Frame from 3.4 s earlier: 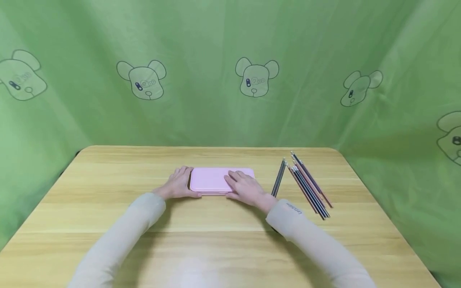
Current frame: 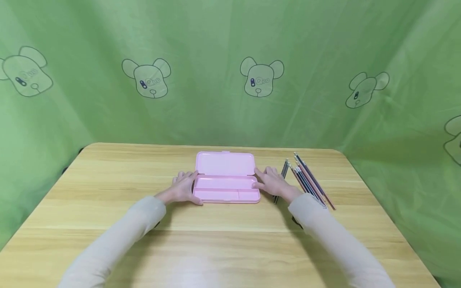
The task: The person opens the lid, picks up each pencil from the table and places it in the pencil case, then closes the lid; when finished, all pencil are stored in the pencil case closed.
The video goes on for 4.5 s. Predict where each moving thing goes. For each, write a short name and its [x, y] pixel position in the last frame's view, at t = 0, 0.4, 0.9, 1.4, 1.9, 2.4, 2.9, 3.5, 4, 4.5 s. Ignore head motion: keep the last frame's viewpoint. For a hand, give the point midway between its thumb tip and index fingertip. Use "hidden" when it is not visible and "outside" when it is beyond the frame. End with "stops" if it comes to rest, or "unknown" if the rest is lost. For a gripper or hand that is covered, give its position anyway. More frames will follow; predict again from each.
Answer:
right hand: [263, 176] [264, 176] [265, 175] [289, 172] [318, 172] [327, 180] [328, 184] [328, 186] unknown

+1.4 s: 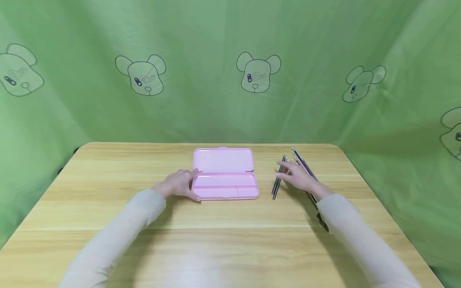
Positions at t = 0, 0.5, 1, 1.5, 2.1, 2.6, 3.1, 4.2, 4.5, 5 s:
red pencil: [318, 184] [318, 184] [318, 184] [318, 184] [318, 183] hidden hidden [277, 165] [263, 167] [242, 173]
right hand: [287, 168] [315, 167] [325, 175] [325, 180] [326, 181] unknown

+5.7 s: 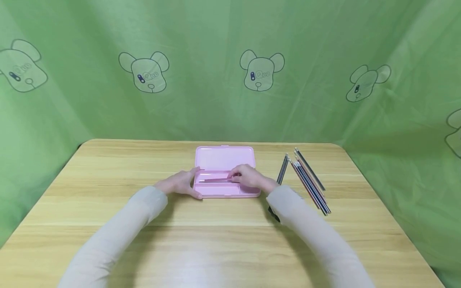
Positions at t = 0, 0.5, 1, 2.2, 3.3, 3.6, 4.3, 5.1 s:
dark striped pencil: [310, 169] [310, 169] [310, 169] [310, 169] [310, 169] [310, 168] [312, 165] [284, 156]
right hand: [241, 178] [241, 181] [245, 176] [294, 168] [324, 172] [323, 174] [323, 173] [301, 163]

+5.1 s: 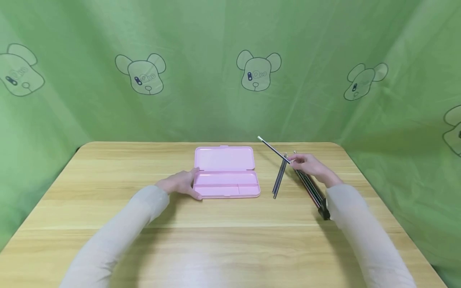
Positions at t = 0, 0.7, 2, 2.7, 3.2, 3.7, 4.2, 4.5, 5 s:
dark striped pencil: [282, 156] [251, 167] [224, 183] stops
right hand: [299, 162] [271, 169] [247, 180] [253, 172] [268, 172] [286, 170] [307, 170] [317, 173] [318, 176]

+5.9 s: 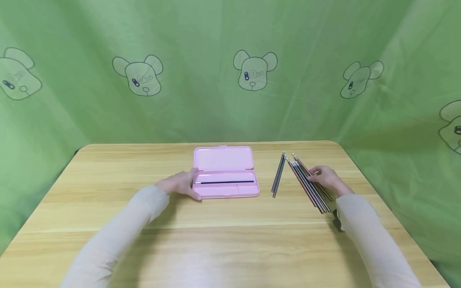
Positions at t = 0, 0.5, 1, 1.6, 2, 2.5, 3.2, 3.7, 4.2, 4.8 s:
pink patterned pencil: [310, 175] [298, 166] [273, 167] [245, 172] [231, 174] [222, 179] stops
right hand: [318, 175] [308, 168] [286, 169] [259, 173] [244, 174] [236, 177] [233, 177] [237, 173] [250, 172] [279, 170]

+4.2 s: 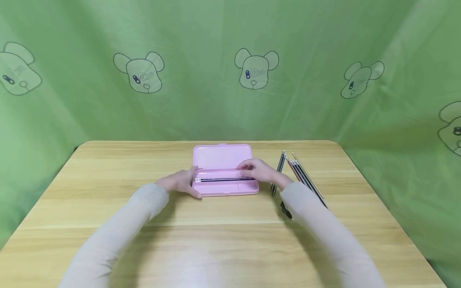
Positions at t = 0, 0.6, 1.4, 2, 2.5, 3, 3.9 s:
yellow pencil: [308, 175] [308, 175] [308, 175] hidden hidden [300, 165] [258, 162]
right hand: [250, 170] [279, 169] [315, 174] unknown

